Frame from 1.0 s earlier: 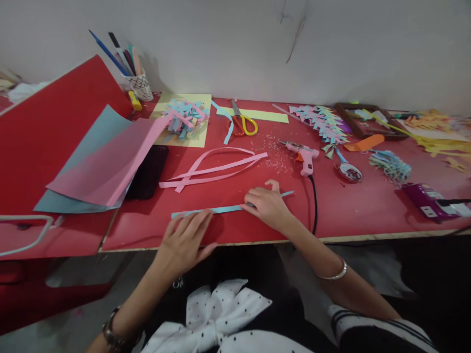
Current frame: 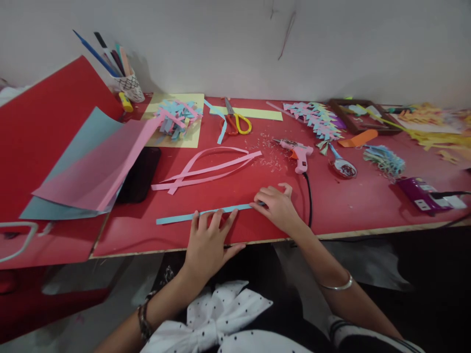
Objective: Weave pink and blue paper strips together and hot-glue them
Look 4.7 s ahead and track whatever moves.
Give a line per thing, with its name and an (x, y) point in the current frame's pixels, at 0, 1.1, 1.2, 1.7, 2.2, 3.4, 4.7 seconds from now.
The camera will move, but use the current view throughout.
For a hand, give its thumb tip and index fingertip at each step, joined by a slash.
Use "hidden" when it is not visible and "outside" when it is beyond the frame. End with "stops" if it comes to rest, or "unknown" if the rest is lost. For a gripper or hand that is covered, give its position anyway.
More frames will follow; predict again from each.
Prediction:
long light blue paper strip: (217, 211) (220, 211) (220, 211) (221, 211) (224, 210) (221, 208) (206, 210)
left hand: (241, 241)/(236, 211) (239, 240)/(234, 211) (240, 240)/(234, 210) (239, 239)/(233, 210) (195, 244)/(193, 217) (219, 203)/(220, 207) (196, 211)/(189, 224)
right hand: (250, 199)/(257, 206) (238, 230)/(236, 209) (242, 228)/(238, 208) (266, 219)/(259, 202) (266, 219)/(259, 202) (229, 206)/(227, 207) (274, 178)/(271, 184)

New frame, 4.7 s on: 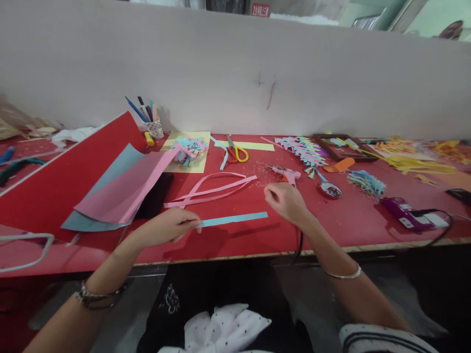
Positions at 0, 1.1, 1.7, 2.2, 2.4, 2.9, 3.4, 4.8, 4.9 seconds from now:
long light blue paper strip: (210, 223) (216, 214) (224, 219) (227, 222) (229, 220) (219, 230) (215, 224) (224, 230) (225, 228)
left hand: (201, 223)/(195, 235) (178, 216)/(178, 221) (224, 220)/(213, 231) (214, 227)/(205, 247) (207, 229)/(193, 250) (205, 230)/(203, 243) (201, 223)/(198, 229) (210, 236)/(211, 249) (201, 235)/(203, 247)
right hand: (266, 196)/(264, 201) (245, 206)/(252, 214) (235, 217)/(238, 220) (251, 216)/(251, 222) (268, 206)/(267, 213) (221, 228)/(223, 230) (227, 221)/(229, 224) (243, 224)/(239, 228) (257, 215)/(253, 218)

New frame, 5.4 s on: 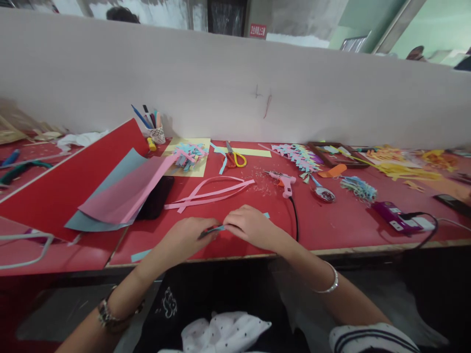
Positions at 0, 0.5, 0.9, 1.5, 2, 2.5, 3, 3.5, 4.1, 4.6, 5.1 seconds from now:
long light blue paper strip: (217, 228) (217, 224) (227, 221) (228, 232) (218, 224) (216, 220) (204, 214) (223, 241) (215, 234) (210, 223) (219, 228)
left hand: (215, 231)/(213, 238) (185, 226)/(184, 235) (203, 221)/(208, 212) (223, 232)/(215, 248) (207, 226)/(199, 238) (178, 219)/(175, 230) (205, 195)/(215, 196) (228, 207)/(231, 216) (227, 184)/(227, 198) (233, 173)/(226, 189) (232, 177)/(231, 192)
right hand: (222, 229)/(225, 233) (241, 217)/(247, 224) (242, 222)/(244, 228) (237, 226)/(239, 234) (227, 225)/(225, 222) (246, 215)/(252, 224) (230, 227)/(234, 240) (227, 188)/(239, 190) (225, 173)/(229, 179) (228, 168)/(231, 172) (228, 173)/(228, 176)

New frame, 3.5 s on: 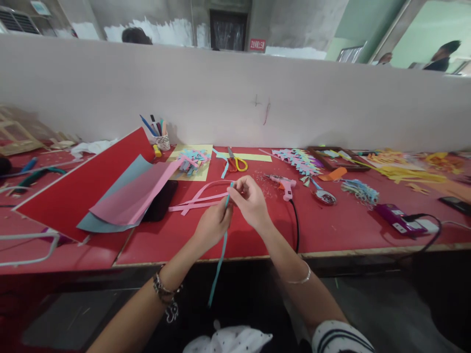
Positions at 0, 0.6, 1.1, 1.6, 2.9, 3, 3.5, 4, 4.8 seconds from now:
long light blue paper strip: (224, 240) (217, 233) (212, 224) (221, 229) (220, 237) (219, 238) (224, 240) (220, 239) (225, 236)
left hand: (230, 208)/(232, 216) (229, 186)/(229, 200) (234, 176)/(228, 192) (233, 179)/(233, 195) unknown
right hand: (228, 189)/(239, 191) (226, 175)/(231, 181) (229, 171)/(232, 175) (230, 176)/(230, 179) (224, 182)/(228, 192) (223, 183)/(227, 192) (223, 185)/(228, 193) (223, 182)/(229, 193) (225, 181)/(230, 191)

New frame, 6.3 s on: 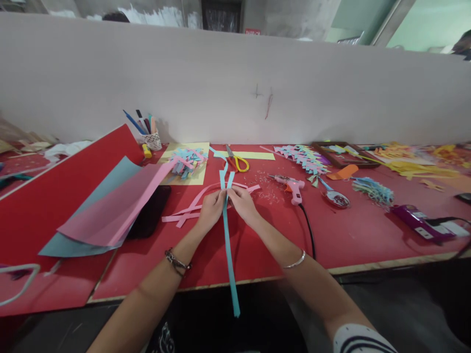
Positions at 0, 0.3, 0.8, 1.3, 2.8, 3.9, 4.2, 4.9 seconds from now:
long light blue paper strip: (227, 235) (228, 231) (225, 224) (225, 218) (225, 209) (226, 205) (227, 201) (226, 197)

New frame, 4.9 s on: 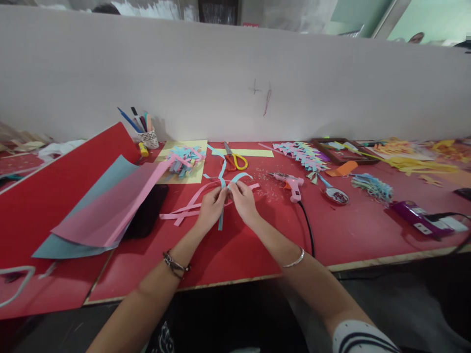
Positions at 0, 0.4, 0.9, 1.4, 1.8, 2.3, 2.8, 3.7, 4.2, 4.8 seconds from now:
long light blue paper strip: (224, 195) (221, 194) (222, 193) (225, 192) (223, 191) (222, 189) (226, 190) (222, 185) (224, 183) (227, 178)
left hand: (226, 188)/(226, 199) (224, 185)/(223, 197) (223, 185)/(217, 203) (226, 187)/(223, 201) (221, 186)/(217, 200) (223, 186)/(219, 203) (227, 186)/(221, 203) (226, 184)/(219, 204) (220, 184)/(219, 204) (234, 183)/(236, 172)
right hand: (229, 184)/(233, 195) (227, 186)/(230, 196) (224, 189)/(229, 198) (228, 185)/(232, 195) (226, 188)/(231, 198) (223, 188)/(227, 198) (230, 183)/(234, 195) (224, 186)/(228, 198) (228, 183)/(234, 195) (231, 173)/(237, 188)

